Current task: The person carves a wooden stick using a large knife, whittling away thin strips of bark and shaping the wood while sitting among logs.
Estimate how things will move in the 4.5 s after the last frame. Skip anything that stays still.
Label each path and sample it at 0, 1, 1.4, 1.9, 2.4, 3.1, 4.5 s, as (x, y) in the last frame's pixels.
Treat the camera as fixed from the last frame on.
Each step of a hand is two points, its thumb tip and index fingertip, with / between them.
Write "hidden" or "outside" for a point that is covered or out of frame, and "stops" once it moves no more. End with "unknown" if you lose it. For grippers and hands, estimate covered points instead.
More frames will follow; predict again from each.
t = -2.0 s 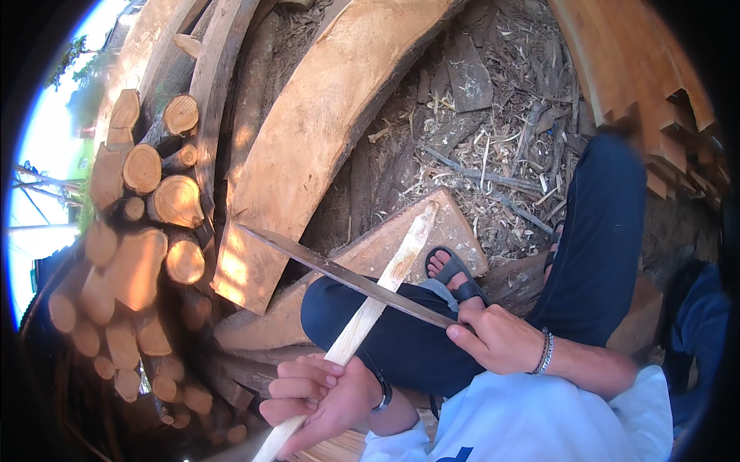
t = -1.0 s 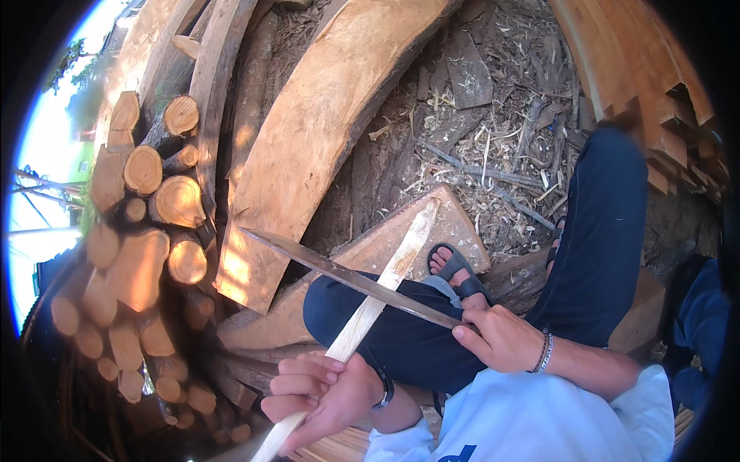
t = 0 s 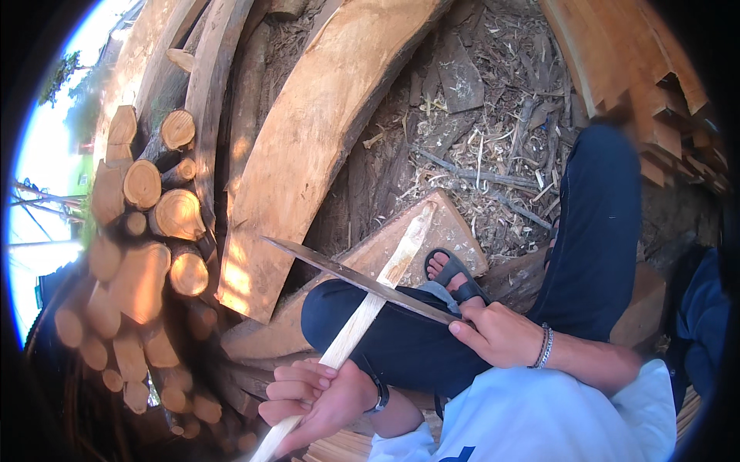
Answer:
large long-bladed knife: (376, 288) (368, 297) (381, 286) (366, 287) (381, 280) (373, 285) (392, 272)

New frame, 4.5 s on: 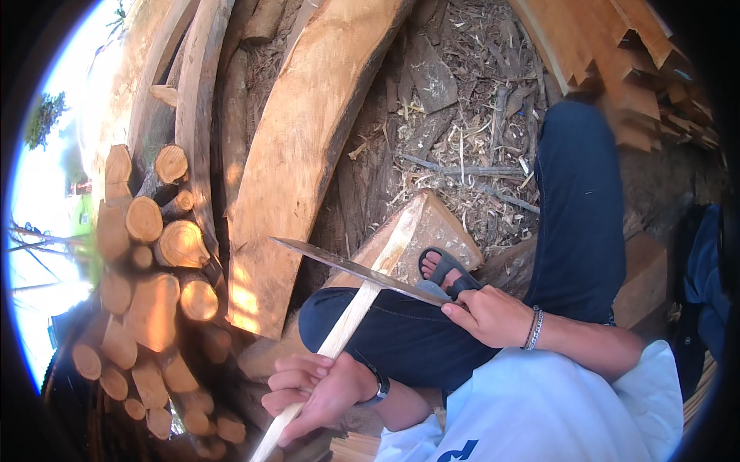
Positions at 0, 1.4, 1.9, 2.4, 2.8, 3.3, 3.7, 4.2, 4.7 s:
peeled pale wooden stick: (338, 337) (340, 342) (337, 344) (319, 351) (194, 266) (190, 215) (183, 228) (202, 299) (291, 371)
large long-bladed knife: (376, 277) (354, 296) (375, 288) (379, 281) (383, 228) (379, 214) (387, 218) (360, 230) (360, 273)
left hand: (277, 446)/(297, 393) (274, 450)/(299, 401) (274, 450)/(298, 401) (260, 439)/(287, 388) (187, 288)/(247, 254) (183, 235)/(245, 223) (178, 244)/(234, 231) (201, 327)/(253, 287) (266, 435)/(293, 380)
right hand: (444, 312)/(469, 321) (447, 327)/(472, 336) (442, 324)/(466, 329) (450, 311)/(465, 313) (438, 282)/(455, 282) (447, 259)/(452, 280) (450, 258)/(457, 286) (438, 275)/(448, 304) (448, 316)/(463, 325)

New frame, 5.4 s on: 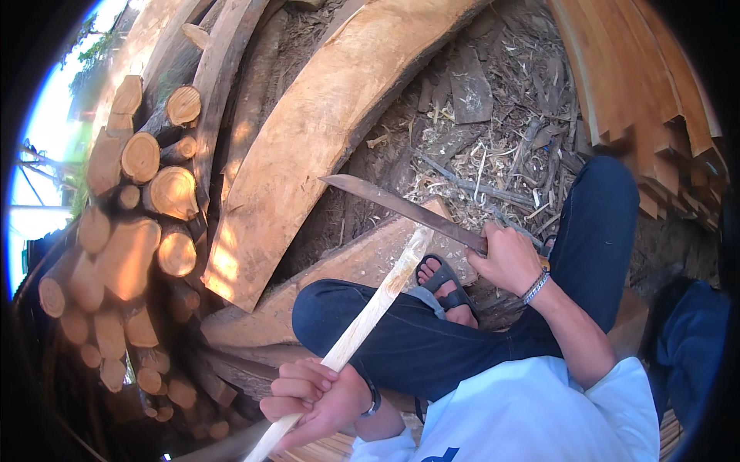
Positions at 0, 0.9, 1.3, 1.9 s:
peeled pale wooden stick: (340, 352) (259, 318) (281, 324) (289, 330)
large long-bladed knife: (424, 216) (448, 168) (442, 170) (453, 192)
left hand: (272, 451)/(302, 404) (244, 345)/(301, 296) (264, 355)/(321, 304) (253, 386)/(289, 321)
right hand: (474, 254)/(490, 241) (491, 240)/(507, 233) (503, 239)/(517, 235) (501, 247)/(517, 251)

